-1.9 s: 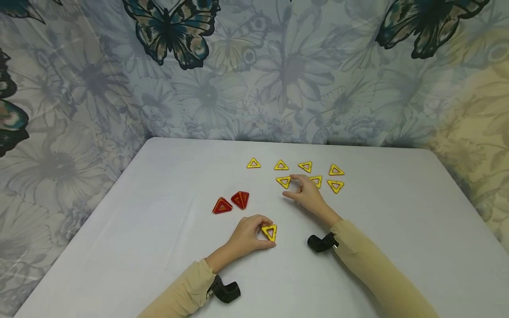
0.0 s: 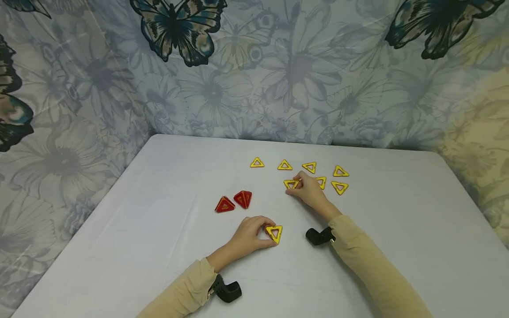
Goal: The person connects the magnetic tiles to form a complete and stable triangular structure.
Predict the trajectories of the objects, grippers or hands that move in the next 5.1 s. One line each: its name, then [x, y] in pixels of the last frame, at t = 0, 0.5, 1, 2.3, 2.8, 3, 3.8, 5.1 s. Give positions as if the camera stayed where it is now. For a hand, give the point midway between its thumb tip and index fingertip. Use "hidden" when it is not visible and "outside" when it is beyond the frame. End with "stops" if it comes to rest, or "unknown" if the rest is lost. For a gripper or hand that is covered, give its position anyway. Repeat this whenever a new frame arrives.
yellow and red triangular magnetic tile: [292, 185] [297, 190] [295, 222] [292, 235] [290, 236] [291, 236] [287, 240] [287, 241]
right hand: [297, 186] [302, 193] [301, 226] [297, 242] [297, 243] [299, 241] [299, 244] [298, 247]

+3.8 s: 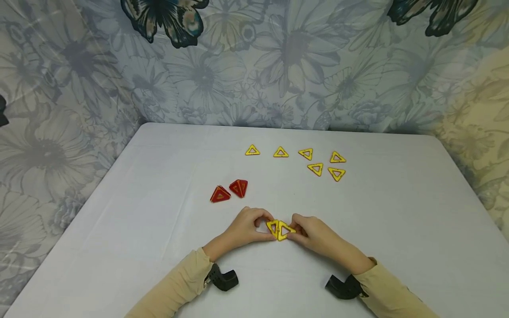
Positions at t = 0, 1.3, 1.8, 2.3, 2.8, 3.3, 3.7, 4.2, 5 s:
right hand: [296, 234] [296, 237] [296, 238] [295, 238] [296, 238] [315, 209] [324, 181] [326, 168] [325, 175]

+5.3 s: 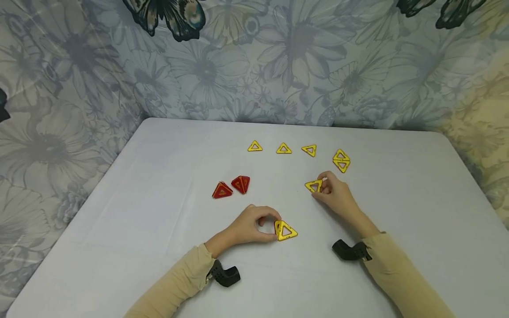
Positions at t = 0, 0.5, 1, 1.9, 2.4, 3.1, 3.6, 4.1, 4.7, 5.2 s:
yellow and red triangular magnetic tile: [278, 228] [278, 228] [278, 229] [281, 228] [282, 229] [281, 232] [283, 236] stops
yellow and red triangular magnetic tile: [315, 186] [303, 212] [299, 217] [291, 223] [292, 225] [288, 227] stops
right hand: [323, 188] [312, 214] [306, 218] [301, 223] [299, 232] [298, 232] [303, 216] [350, 169] stops

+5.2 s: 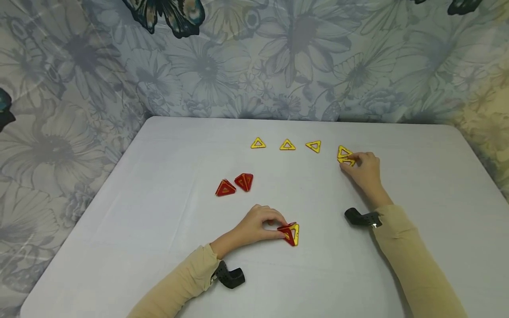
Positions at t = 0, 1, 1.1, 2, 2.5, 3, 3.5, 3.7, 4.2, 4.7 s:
yellow and red triangular magnetic tile: [347, 161] [347, 177] [346, 182] [338, 200] [326, 216] [314, 231] [308, 235] [308, 234] [299, 232] [297, 232]
right hand: [355, 162] [351, 177] [351, 181] [344, 198] [332, 220] [320, 235] [314, 239] [313, 238] [307, 235] [305, 235]

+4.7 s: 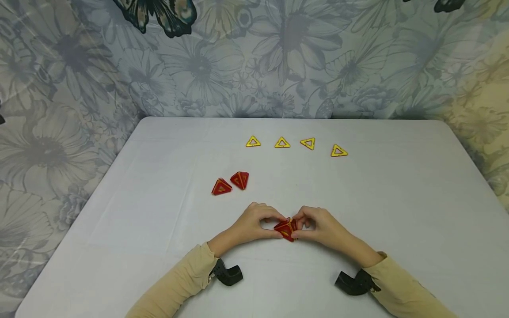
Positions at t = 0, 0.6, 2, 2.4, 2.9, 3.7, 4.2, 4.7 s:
yellow and red triangular magnetic tile: [284, 231] [284, 231] [287, 231] [286, 229] [275, 220] [239, 206] [231, 206] [231, 206]
yellow and red triangular magnetic tile: [284, 223] [284, 223] [284, 223] [284, 221] [275, 213] [241, 198] [234, 199] [234, 199]
yellow and red triangular magnetic tile: [293, 228] [292, 229] [293, 227] [292, 226] [283, 218] [246, 205] [239, 203] [239, 203]
left hand: [292, 230] [292, 231] [288, 231] [287, 228] [284, 218] [301, 242] [300, 243] [299, 248]
right hand: [300, 231] [300, 234] [301, 230] [301, 229] [291, 222] [255, 205] [256, 201] [266, 160]

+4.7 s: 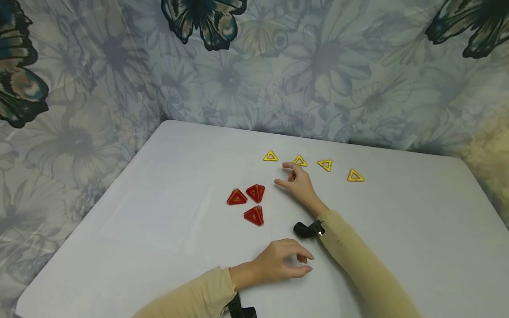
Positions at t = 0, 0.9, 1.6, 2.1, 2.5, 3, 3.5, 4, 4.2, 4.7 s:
yellow triangular magnetic tile: [270, 156] [271, 158] [278, 171] [289, 196] [297, 211] [309, 227] [320, 231] [325, 234] stops
yellow triangular magnetic tile: [300, 161] [301, 161] [300, 160] [300, 160] [300, 160] [300, 160] [300, 160] [301, 160] [304, 162] [304, 178]
left hand: [319, 265] [317, 270] [317, 264] [307, 238] [308, 240] [314, 199] [316, 170] [312, 164] [313, 166] [313, 185]
right hand: [286, 174] [275, 157] [282, 171] [292, 197] [300, 212] [313, 228] [322, 233] [326, 236] stops

